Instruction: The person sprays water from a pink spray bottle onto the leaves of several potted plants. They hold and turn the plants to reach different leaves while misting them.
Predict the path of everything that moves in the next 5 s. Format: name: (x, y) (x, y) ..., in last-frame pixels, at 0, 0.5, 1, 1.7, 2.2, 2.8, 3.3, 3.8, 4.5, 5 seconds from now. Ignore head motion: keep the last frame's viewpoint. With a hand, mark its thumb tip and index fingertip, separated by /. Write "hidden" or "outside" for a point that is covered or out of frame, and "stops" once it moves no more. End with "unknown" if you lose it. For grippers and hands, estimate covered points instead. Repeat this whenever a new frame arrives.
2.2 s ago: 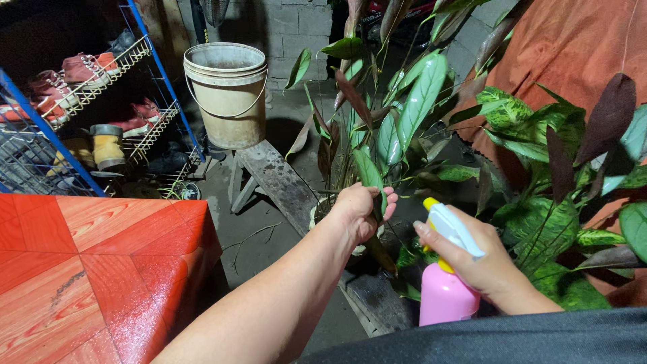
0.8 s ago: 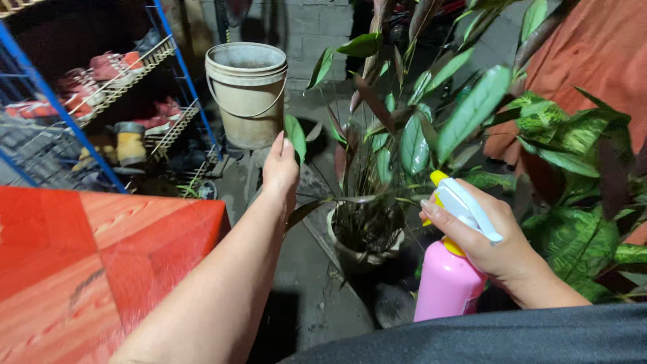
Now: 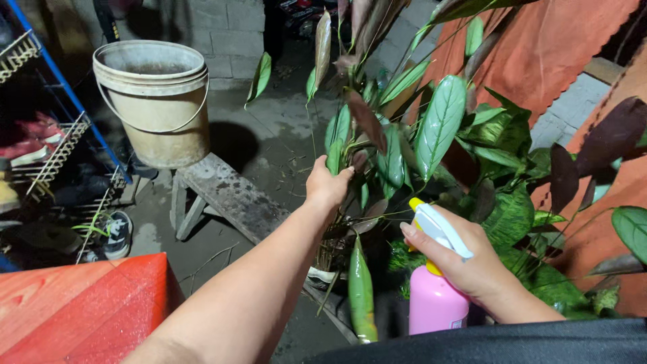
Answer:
pink spray bottle: (438, 277) (420, 269) (421, 263) (413, 286) (407, 283) (402, 296) (397, 305) (390, 300) (394, 296) (393, 297)
long-leaved plant in white pot: (369, 162) (362, 164) (366, 162) (361, 163) (348, 168) (357, 171) (365, 169) (361, 169) stops
left hand: (354, 169)/(325, 153) (353, 177)/(343, 165) (354, 183)/(343, 166) (346, 174)/(338, 162) (229, 184)/(254, 199) (334, 202)/(343, 210) (362, 152)/(362, 173) (357, 153)/(360, 171) (352, 154)/(354, 169) (349, 153)/(351, 168)
right hand: (408, 233)/(413, 226) (400, 214)/(402, 215) (414, 197)/(410, 198) (402, 231)/(403, 228) (397, 234)/(397, 231) (378, 257)/(387, 250) (372, 269)/(383, 266) (367, 265)/(379, 265) (376, 254)/(387, 260) (377, 257)/(388, 261)

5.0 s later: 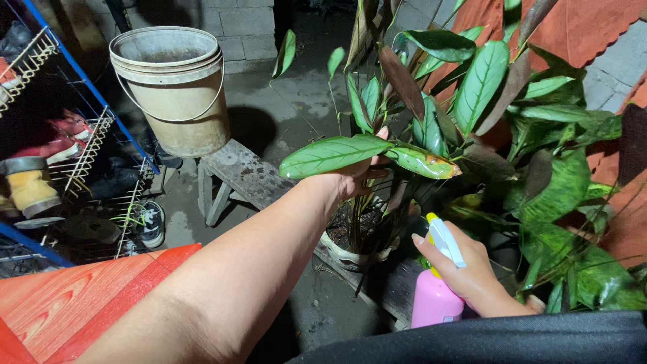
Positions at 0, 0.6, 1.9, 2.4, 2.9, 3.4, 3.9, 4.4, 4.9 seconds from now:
pink spray bottle: (438, 283) (446, 290) (493, 338) outside outside outside outside outside outside
long-leaved plant in white pot: (389, 147) (391, 151) (392, 155) (390, 159) (395, 160) stops
long-stemmed plant in terracotta pot: (622, 182) (622, 182) (622, 182) (622, 182) (622, 182) (622, 182) (622, 182) (622, 182) outside
left hand: (382, 131)/(383, 147) (389, 141)/(390, 157) (354, 185)/(368, 202) (423, 307)/(451, 321) (533, 342)/(543, 347) (487, 331)/(480, 325) (493, 296)/(499, 308) (518, 315)/(525, 314) (537, 323)/(545, 313)
right hand: (418, 242)/(429, 246) (425, 250)/(435, 256) (472, 295)/(479, 291) outside outside outside outside outside outside

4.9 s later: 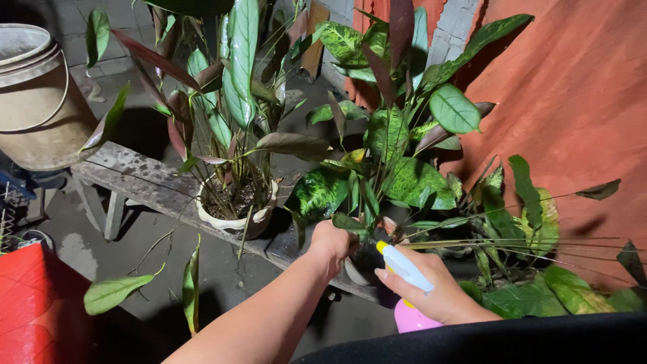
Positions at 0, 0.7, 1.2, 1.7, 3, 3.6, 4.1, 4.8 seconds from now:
pink spray bottle: (411, 297) (439, 252) (450, 256) (546, 230) (447, 243) (421, 233) (414, 246) (408, 253)
long-stemmed plant in terracotta pot: (384, 162) (387, 157) (391, 148) (426, 134) (306, 219) (282, 221) (284, 228) (288, 227)
left hand: (358, 231)/(363, 222) (379, 212)/(378, 210) (407, 187)/(371, 143) (444, 161)/(405, 132) (282, 193)/(296, 181) (242, 198)/(256, 197) (242, 205)/(259, 207) (250, 197)/(267, 198)
right hand: (382, 277)/(384, 257) (418, 197)/(423, 199) (431, 213)/(438, 215) (515, 209)/(518, 204) (403, 243)/(399, 229) (405, 244)/(409, 235) (406, 258)/(392, 242) (401, 269)/(400, 257)

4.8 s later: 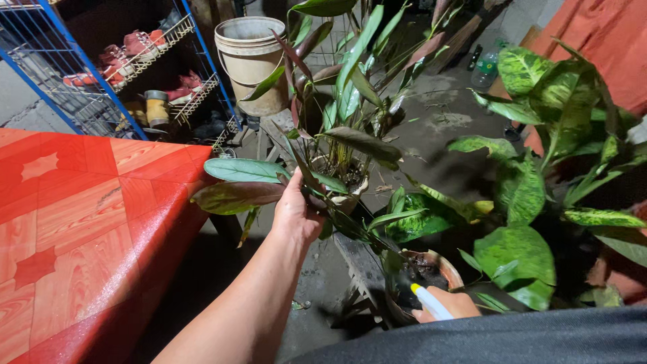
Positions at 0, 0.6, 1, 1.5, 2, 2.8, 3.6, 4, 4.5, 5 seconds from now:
pink spray bottle: (433, 306) (474, 336) outside outside outside (430, 219) (414, 199) (409, 190) (425, 228) (444, 251)
long-stemmed plant in terracotta pot: (308, 197) (423, 171) (625, 323) outside (592, 188) (354, 118) (337, 129) stops
left hand: (299, 164)/(312, 172) (452, 158)/(444, 158) (610, 363)/(646, 300) outside (612, 209)/(618, 168) (370, 98)/(366, 93) (347, 111)/(364, 114) (345, 116)/(354, 116) (341, 113)/(348, 119) (341, 111)/(348, 120)
right hand: (414, 314)/(423, 304) (445, 341)/(457, 329) outside outside outside (382, 146)/(392, 143) (367, 130)/(375, 137) (376, 119)/(377, 107) (383, 187)/(391, 184) (406, 221)/(407, 204)

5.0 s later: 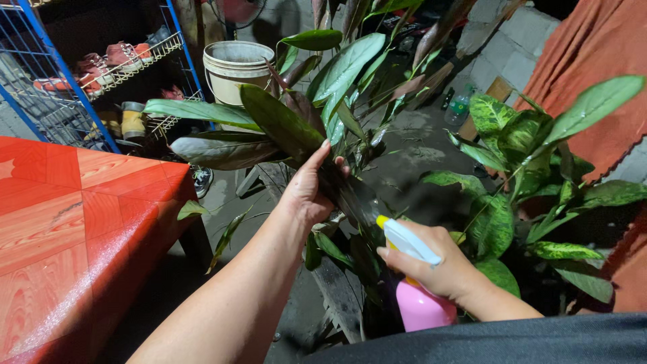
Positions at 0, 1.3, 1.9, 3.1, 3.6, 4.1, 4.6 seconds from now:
pink spray bottle: (421, 285) (514, 339) (502, 316) (438, 295) (423, 261) (408, 255) (406, 256)
long-stemmed plant in terracotta pot: (323, 162) (356, 172) (348, 178) (385, 175) (355, 167) stops
left hand: (326, 143)/(332, 151) (359, 145)/(370, 169) (351, 159)/(371, 176) (399, 169)/(403, 175) (365, 162)/(366, 159) stops
right hand: (385, 254)/(386, 237) (491, 293)/(486, 280) (497, 246)/(506, 246) (405, 262)/(386, 247) (388, 193)/(392, 194) (375, 190)/(381, 189) (374, 200)/(378, 192)

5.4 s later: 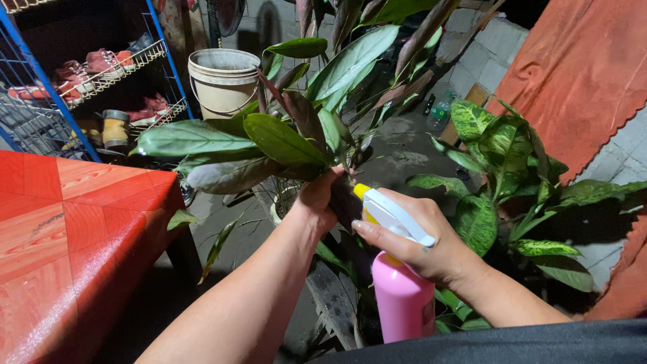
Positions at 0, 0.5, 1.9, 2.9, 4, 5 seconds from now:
pink spray bottle: (402, 275) (386, 266) (380, 271) (420, 285) (479, 361) outside
long-stemmed plant in terracotta pot: (332, 172) (323, 173) (318, 171) (319, 178) (345, 222) (350, 253)
left hand: (343, 165)/(347, 169) (333, 167)/(348, 171) (340, 165)/(350, 171) (326, 168)/(327, 173) (357, 228)/(345, 229) (340, 311)/(343, 314)
right hand: (362, 230)/(372, 224) (345, 217)/(354, 211) (324, 235)/(331, 218) (378, 251)/(388, 242) (444, 340)/(460, 337) outside

